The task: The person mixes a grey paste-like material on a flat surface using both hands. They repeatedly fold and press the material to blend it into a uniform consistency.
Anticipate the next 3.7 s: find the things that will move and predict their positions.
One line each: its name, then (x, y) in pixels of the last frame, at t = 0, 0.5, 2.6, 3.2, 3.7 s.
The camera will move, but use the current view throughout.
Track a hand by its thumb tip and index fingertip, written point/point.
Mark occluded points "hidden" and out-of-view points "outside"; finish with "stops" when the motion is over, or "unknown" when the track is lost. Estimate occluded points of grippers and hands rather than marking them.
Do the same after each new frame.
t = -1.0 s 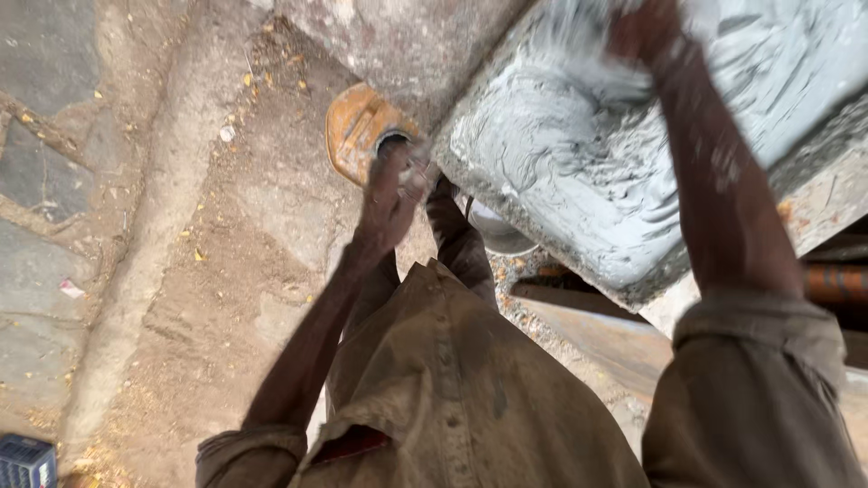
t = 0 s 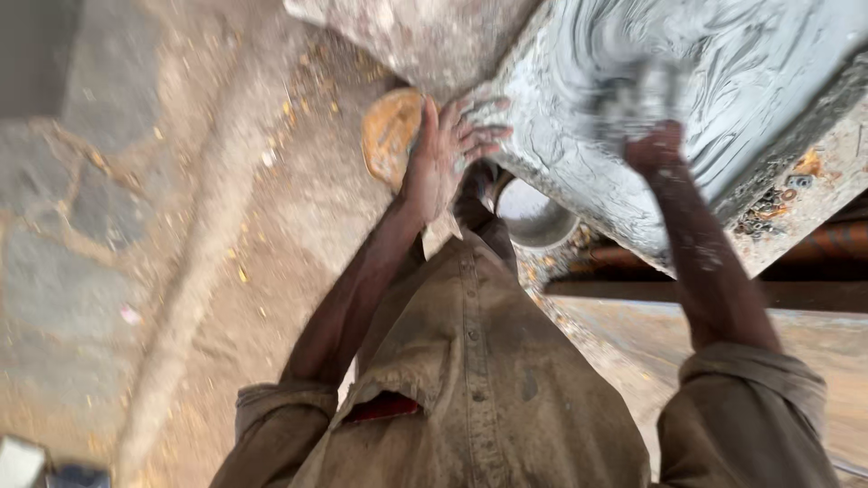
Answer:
reddish-brown bucket with wire handle: hidden outside outside (634, 77) (684, 77)
left hand: (426, 108)/(485, 97) (494, 47)/outside outside (581, 203)/(547, 139) (676, 177)/(639, 91)
right hand: (610, 90)/(628, 75) (617, 103)/(634, 82) (741, 64)/(711, 37) (697, 84)/(673, 51) (707, 49)/(695, 28)

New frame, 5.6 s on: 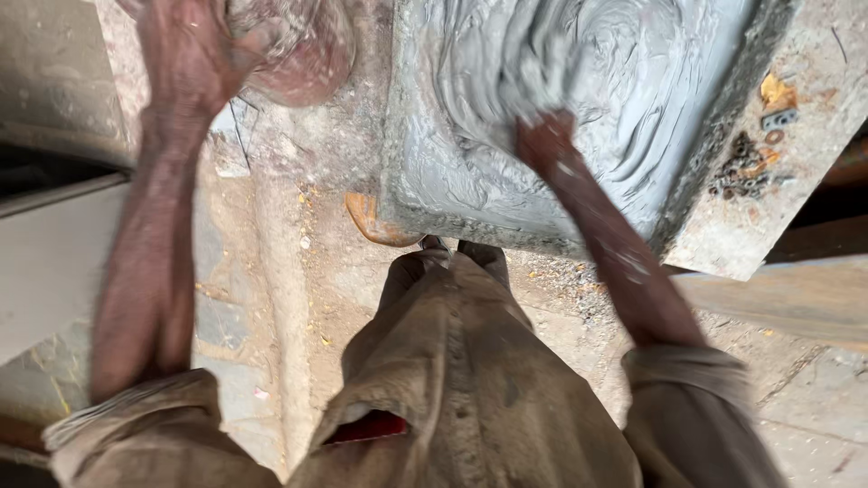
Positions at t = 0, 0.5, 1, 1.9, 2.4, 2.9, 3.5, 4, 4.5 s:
reddish-brown bucket with wire handle: (282, 41) (258, 27) (237, 69) stops
left hand: (271, 39)/(232, 10) (334, 56)/(302, 51) (405, 125)/(368, 78) (399, 134)/(391, 131) (397, 116)/(391, 110) (404, 127)/(389, 120) (409, 128)/(391, 118) (414, 126)/(395, 119) (412, 122)/(392, 111)
right hand: (504, 97)/(532, 52) outside (491, 88)/(522, 41) unknown

